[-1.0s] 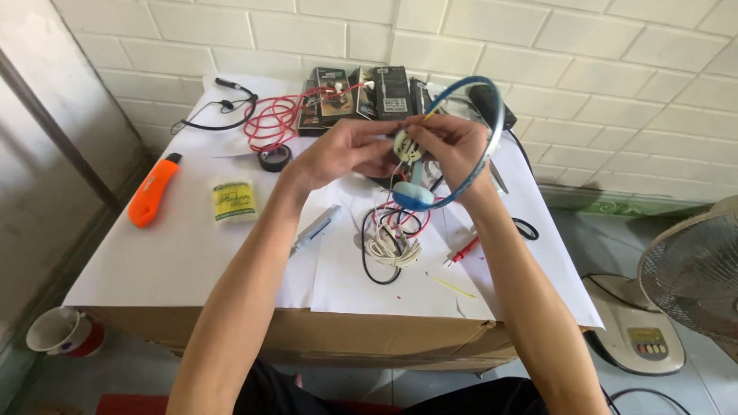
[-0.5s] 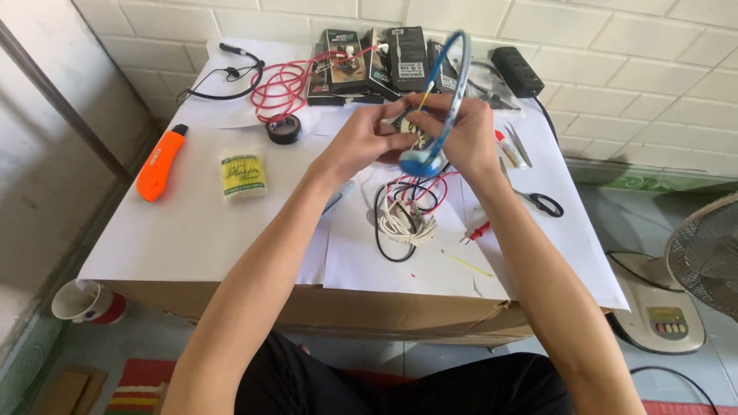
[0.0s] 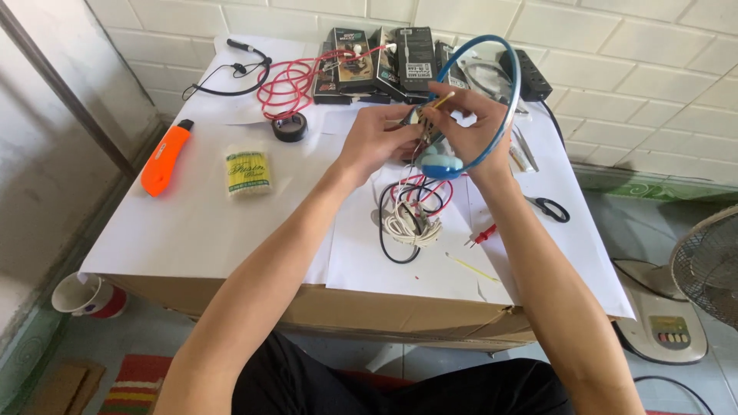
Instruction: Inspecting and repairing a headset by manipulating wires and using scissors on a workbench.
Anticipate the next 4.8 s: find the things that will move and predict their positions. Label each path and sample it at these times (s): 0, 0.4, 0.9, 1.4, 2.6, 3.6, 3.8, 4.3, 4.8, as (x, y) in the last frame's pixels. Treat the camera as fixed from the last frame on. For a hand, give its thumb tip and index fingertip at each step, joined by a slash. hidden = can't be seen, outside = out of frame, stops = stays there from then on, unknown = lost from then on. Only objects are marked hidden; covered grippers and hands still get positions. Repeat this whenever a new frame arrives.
blue headset with white cable: (444, 133) (442, 143) (446, 149) (447, 165) (449, 146) stops
yellow cotton swab: (439, 101) (436, 111) (445, 110) (448, 118) hidden hidden hidden hidden hidden
left hand: (424, 129)/(423, 110) (423, 134)/(422, 116) (418, 114)/(423, 114) (422, 127)/(443, 128) (415, 113)/(433, 108) (415, 112)/(432, 108) (416, 114)/(432, 109) (420, 123)/(437, 115) (418, 120)/(433, 108)
right hand: (424, 110)/(431, 98) (424, 122)/(422, 110) (428, 126)/(428, 113) (436, 132)/(436, 122) (438, 121)/(438, 111) (442, 121)/(441, 111) (438, 134)/(435, 123) (433, 131)/(433, 120) (437, 122)/(431, 112)

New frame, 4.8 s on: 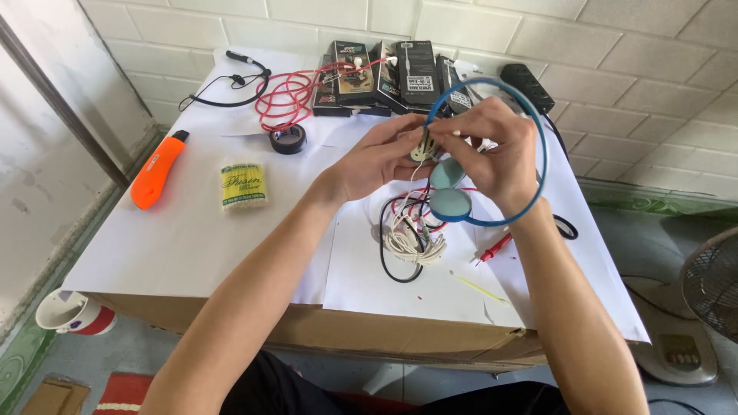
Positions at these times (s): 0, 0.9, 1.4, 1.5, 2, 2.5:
blue headset with white cable: (450, 164) (429, 146) (430, 148) (422, 137) (376, 112) (389, 92)
left hand: (422, 133)/(436, 121) (398, 120)/(417, 123) (398, 117)/(415, 127) (390, 106)/(413, 124) (349, 86)/(389, 90) (343, 76)/(375, 75)
right hand: (441, 136)/(435, 126) (535, 158)/(542, 149) (557, 123)/(559, 131) (570, 129)/(578, 135) (543, 129)/(551, 136) (570, 290)/(508, 267)

